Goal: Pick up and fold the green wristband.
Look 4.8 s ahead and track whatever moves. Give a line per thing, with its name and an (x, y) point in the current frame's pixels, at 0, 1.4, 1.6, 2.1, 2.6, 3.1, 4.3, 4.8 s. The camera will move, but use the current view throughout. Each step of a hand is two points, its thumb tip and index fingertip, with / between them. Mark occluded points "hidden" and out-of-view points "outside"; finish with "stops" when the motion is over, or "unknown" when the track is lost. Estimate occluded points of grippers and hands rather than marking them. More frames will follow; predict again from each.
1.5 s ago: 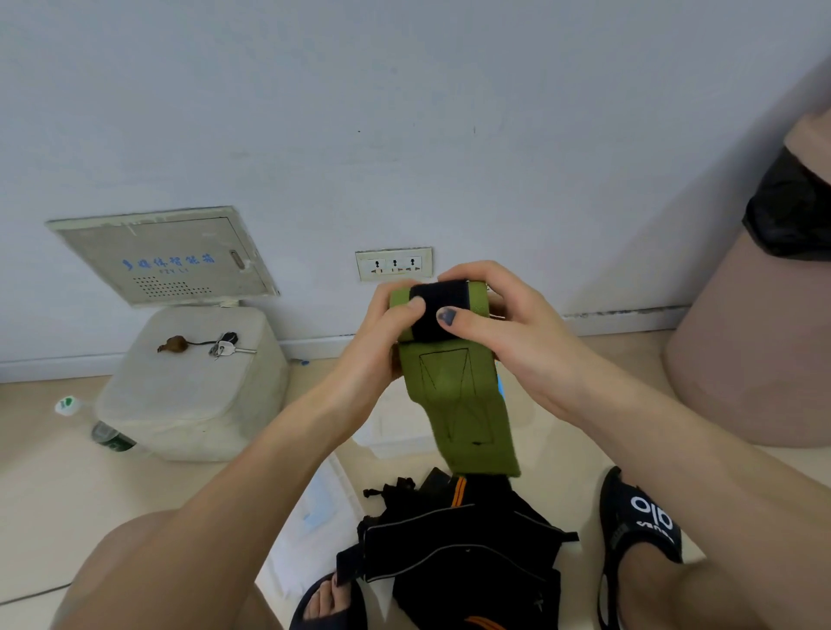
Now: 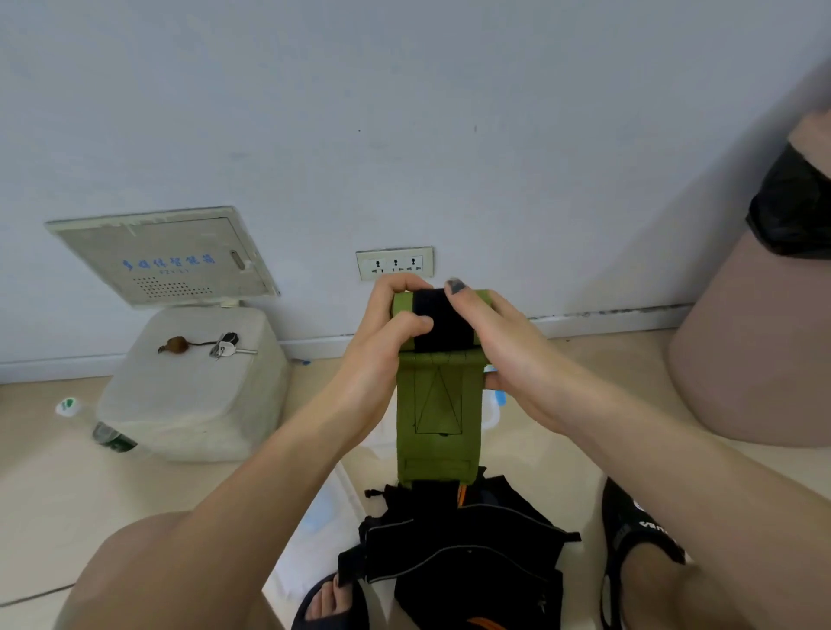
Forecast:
green wristband with black strap: (440, 377) (451, 364) (441, 352) (450, 347) (428, 316) (437, 329) (515, 404) (554, 443)
left hand: (424, 326)/(434, 292) (431, 308)/(435, 306) (436, 324)/(428, 298) (436, 318)/(433, 299) (417, 317)/(410, 286) (437, 337)/(423, 311) (540, 368)/(521, 366) (563, 405)/(565, 439)
right hand: (449, 273)/(439, 304) (439, 323)/(437, 291) (437, 339)/(442, 278) (447, 309)/(445, 286) (434, 355)/(456, 312) (452, 337)/(457, 301) (533, 338)/(532, 340) (562, 490)/(559, 405)

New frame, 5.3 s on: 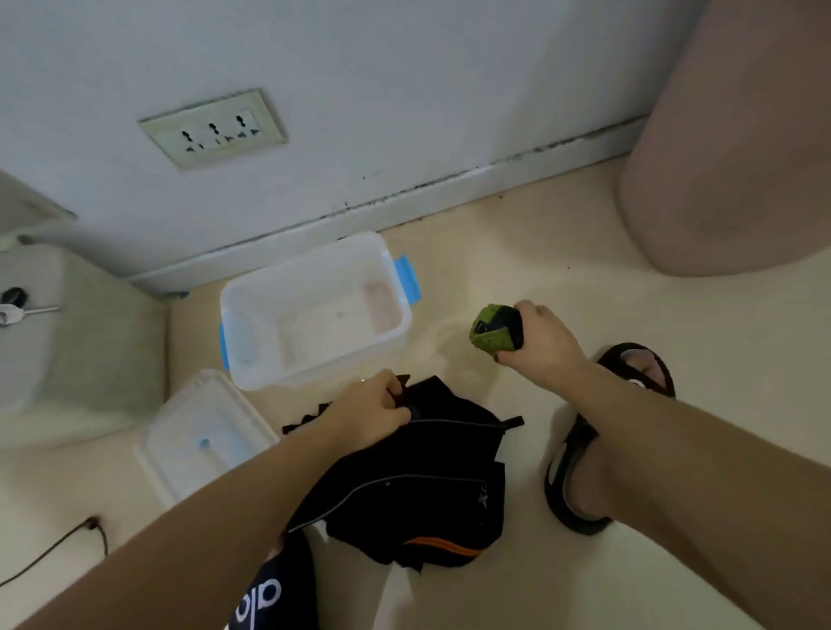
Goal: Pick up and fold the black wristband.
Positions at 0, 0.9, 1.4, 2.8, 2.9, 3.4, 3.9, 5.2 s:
green wristband with black strap: (496, 330) (500, 366) stops
black wristband with yellow XUEYING lettering: hidden hidden hidden hidden hidden hidden (385, 466) (325, 562)
black wrap with gray piping: (403, 461) (396, 493) (433, 591) outside stops
black wristband with orange stripes: (422, 394) (422, 394) (422, 394) (414, 479) (408, 485) (437, 481) (519, 521) (572, 599)
left hand: (407, 413)/(400, 396) (383, 488)/(379, 495) (333, 551)/(337, 569) (368, 516)/(360, 531) (371, 522)/(364, 537) (388, 558)/(388, 490) (383, 529)/(386, 465) (324, 532)/(298, 538)
right hand: (494, 355)/(514, 320) (396, 418)/(386, 439) (406, 564)/(458, 619) (372, 607)/(363, 550) (351, 601)/(383, 597) (407, 505)/(425, 547) (498, 511)/(516, 535) (354, 589)/(358, 561)

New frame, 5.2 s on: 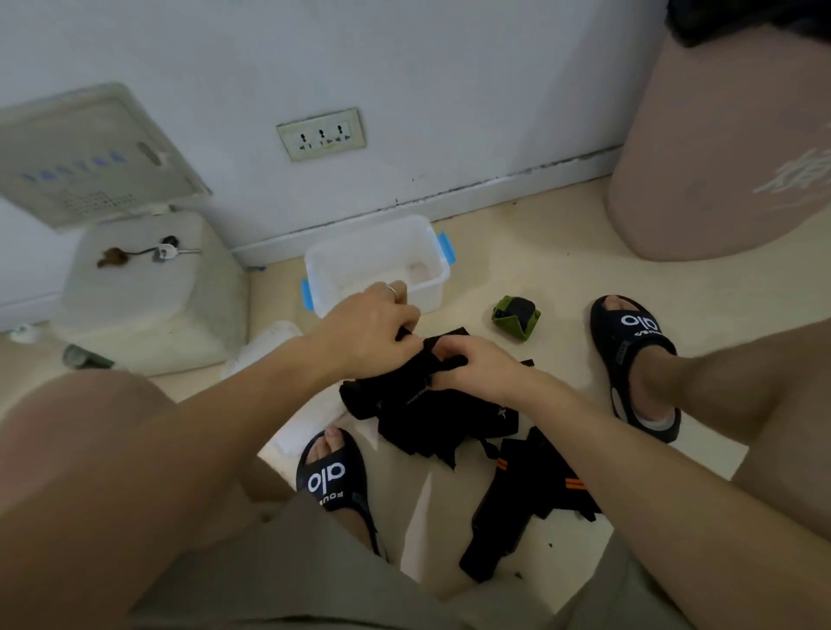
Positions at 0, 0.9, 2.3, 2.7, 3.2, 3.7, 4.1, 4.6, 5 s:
black wristband with yellow XUEYING lettering: (405, 378) (385, 373) (385, 357) (437, 328) (462, 300) (460, 275) (427, 255) (434, 247) (450, 220)
left hand: (415, 334)/(398, 339) (391, 341)/(351, 347) (355, 353)/(352, 342) (405, 354)/(407, 295) (409, 291)/(419, 298) (401, 259)/(411, 227) (373, 229)/(420, 187) (321, 150)/(354, 179) (391, 183)/(387, 181)
right hand: (427, 383)/(429, 370) (419, 334)/(456, 362) (418, 346)/(406, 336) (448, 313)/(421, 299) (455, 275)/(457, 272) (468, 248)/(461, 241) (432, 216)/(407, 217) (442, 188)/(414, 189) (451, 175)/(431, 178)

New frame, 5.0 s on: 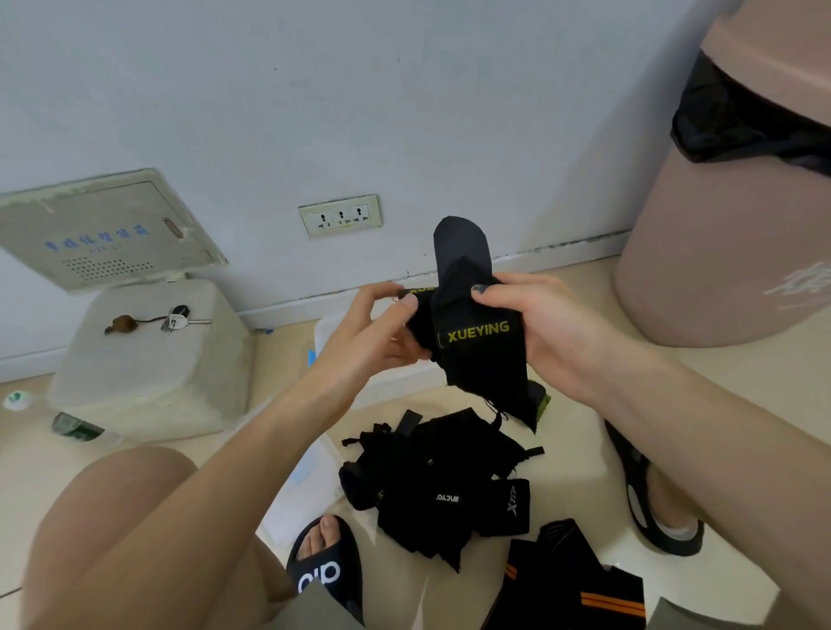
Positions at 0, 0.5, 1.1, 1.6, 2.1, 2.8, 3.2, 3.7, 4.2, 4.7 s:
black wristband with yellow XUEYING lettering: (470, 331) (456, 343) (456, 356) (450, 359) (450, 360) (434, 355) (425, 336) (444, 354) (449, 352) (435, 334)
left hand: (413, 300)/(408, 292) (402, 304)/(426, 295) (408, 302)/(422, 282) (392, 295)/(419, 281) (408, 295)/(418, 280) (405, 293)/(417, 276) (402, 293)/(410, 267) (421, 291)/(425, 264) (425, 297)/(432, 263) (409, 279)/(403, 246)
right hand: (475, 297)/(454, 296) (470, 297)/(446, 292) (458, 338)/(437, 326) (457, 343)/(435, 333) (456, 343)/(435, 335) (441, 352)/(436, 351) (420, 355)/(455, 286) (443, 300)/(422, 306) (453, 287)/(432, 306) (441, 292)/(421, 303)

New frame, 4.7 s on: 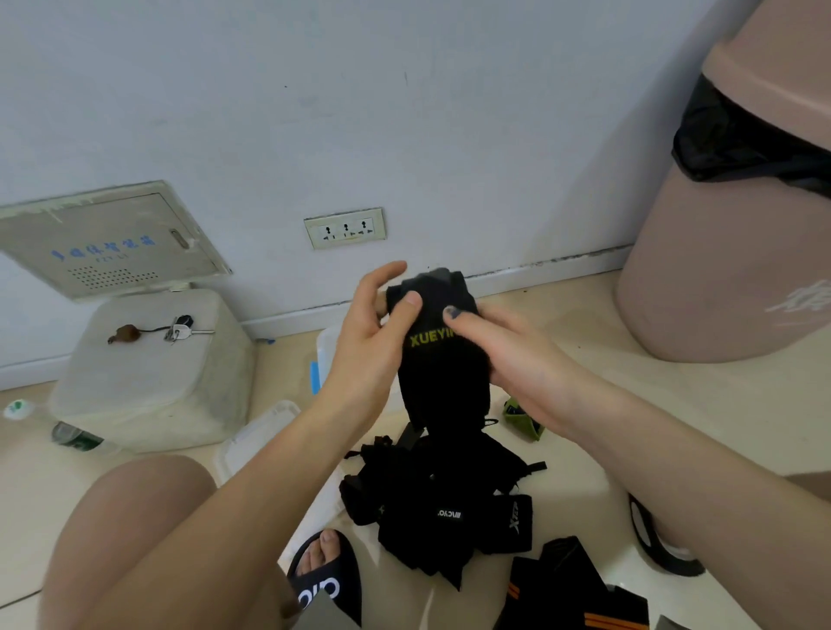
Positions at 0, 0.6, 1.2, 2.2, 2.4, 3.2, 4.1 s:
black wristband with yellow XUEYING lettering: (441, 351) (471, 341) (425, 354) (464, 366) (465, 364) (474, 359) (467, 361)
left hand: (416, 295)/(411, 263) (457, 334)/(465, 306) (390, 288)/(411, 291) (450, 344)/(432, 318) (453, 359)/(449, 326) (460, 348)/(461, 308) (450, 329)/(444, 328)
right hand: (448, 309)/(428, 319) (483, 269)/(459, 272) (438, 354)/(427, 353) (482, 362)/(479, 318) (491, 366)/(477, 321) (491, 354)/(482, 305) (475, 336)/(461, 322)

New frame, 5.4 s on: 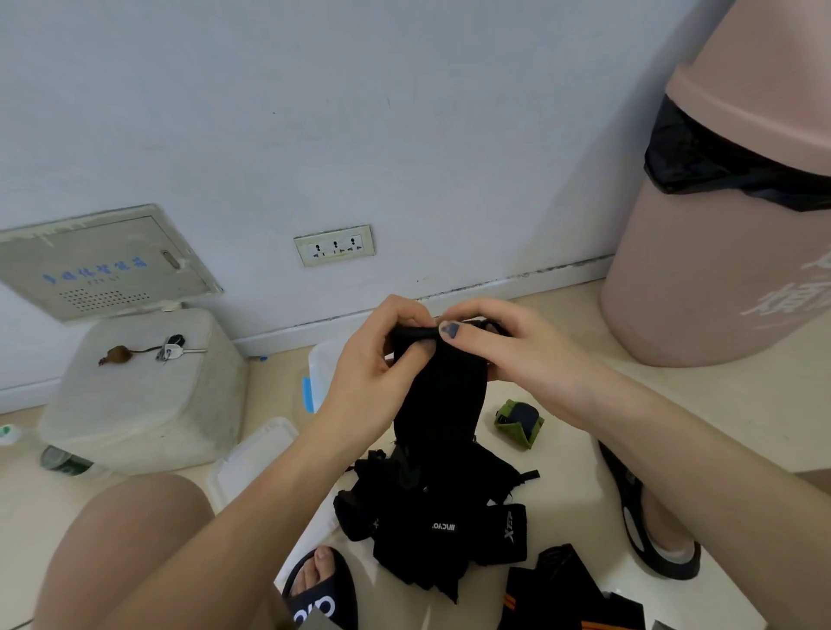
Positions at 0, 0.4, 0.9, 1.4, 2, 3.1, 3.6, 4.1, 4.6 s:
right hand: (446, 330)/(435, 331) (448, 341)/(443, 329) (454, 337)/(451, 327) (452, 331)/(437, 337) (455, 350)/(460, 329) (465, 357)/(473, 343) (449, 347)/(461, 305) (450, 356)/(439, 331) (445, 336)/(433, 326)

